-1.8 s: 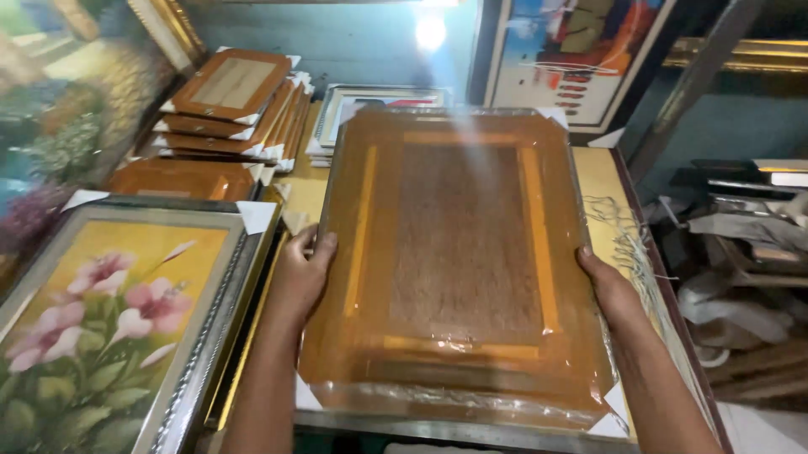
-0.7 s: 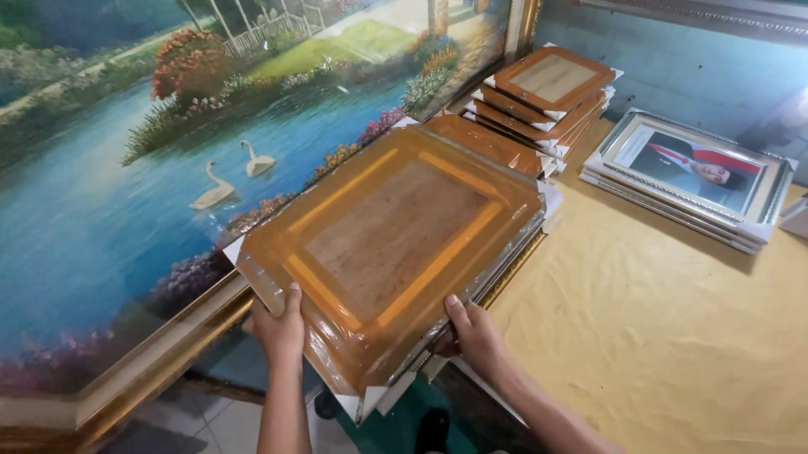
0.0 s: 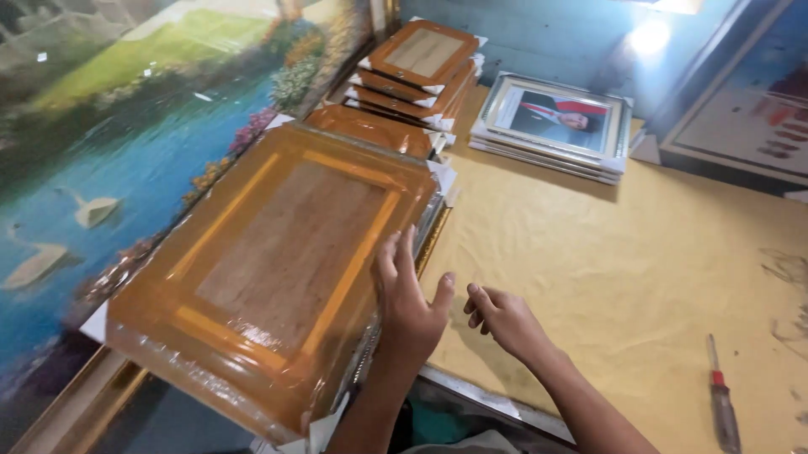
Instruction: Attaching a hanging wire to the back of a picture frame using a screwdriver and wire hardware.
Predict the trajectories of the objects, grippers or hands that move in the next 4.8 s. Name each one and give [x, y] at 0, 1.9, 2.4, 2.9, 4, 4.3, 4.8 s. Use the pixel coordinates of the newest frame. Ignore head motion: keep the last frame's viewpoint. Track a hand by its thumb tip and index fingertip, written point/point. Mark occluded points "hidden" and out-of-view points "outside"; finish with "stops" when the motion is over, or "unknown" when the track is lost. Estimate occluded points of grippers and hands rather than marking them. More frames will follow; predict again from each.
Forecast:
black picture frame with taped back and hanging cord: [755, 101] [755, 101] [804, 96] [764, 180] [570, 281] [564, 273] [581, 274]
screwdriver with red and dark handle: [720, 393] [720, 393] [720, 393] [720, 393] [720, 393] [720, 393] [783, 361]
right hand: [472, 289]/[466, 316] outside outside outside [566, 376]/[562, 344] [674, 372]/[682, 350] outside

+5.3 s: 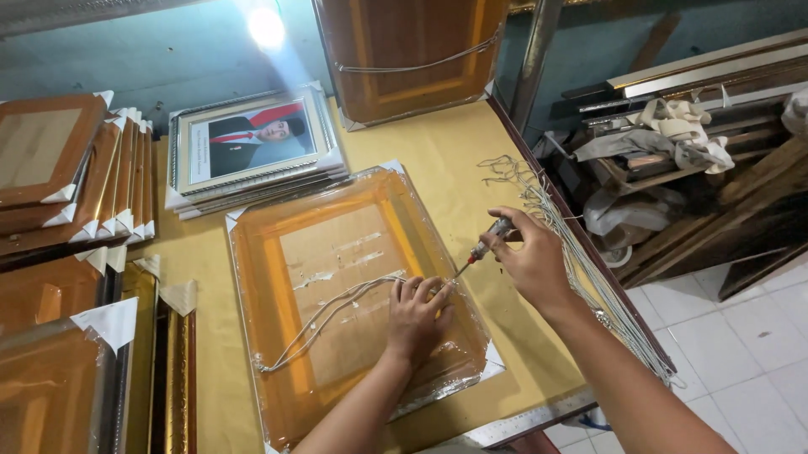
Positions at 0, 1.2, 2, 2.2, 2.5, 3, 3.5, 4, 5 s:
screwdriver with red and dark handle: [484, 246] [471, 254] [467, 248] [465, 251] [469, 254] [464, 254] [466, 249] [469, 254] [461, 255]
right hand: [485, 235]/[495, 212] [463, 240]/[484, 234] [460, 241]/[465, 229] [451, 236]/[477, 241] [479, 249]/[471, 260] [454, 245]/[479, 241] [489, 240]/[436, 230] [475, 253]/[475, 234] [480, 237]/[452, 262]

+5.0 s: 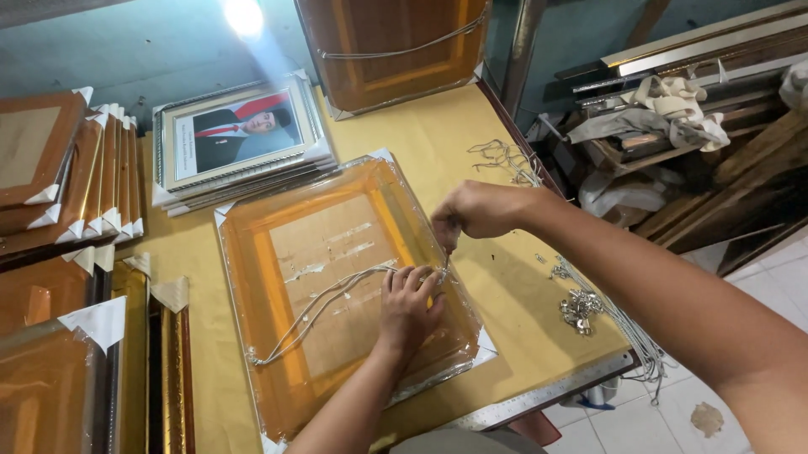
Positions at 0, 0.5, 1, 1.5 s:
right hand: [466, 220]/[439, 246] [459, 221]/[450, 221] [448, 203]/[468, 203] [460, 228]/[466, 209]

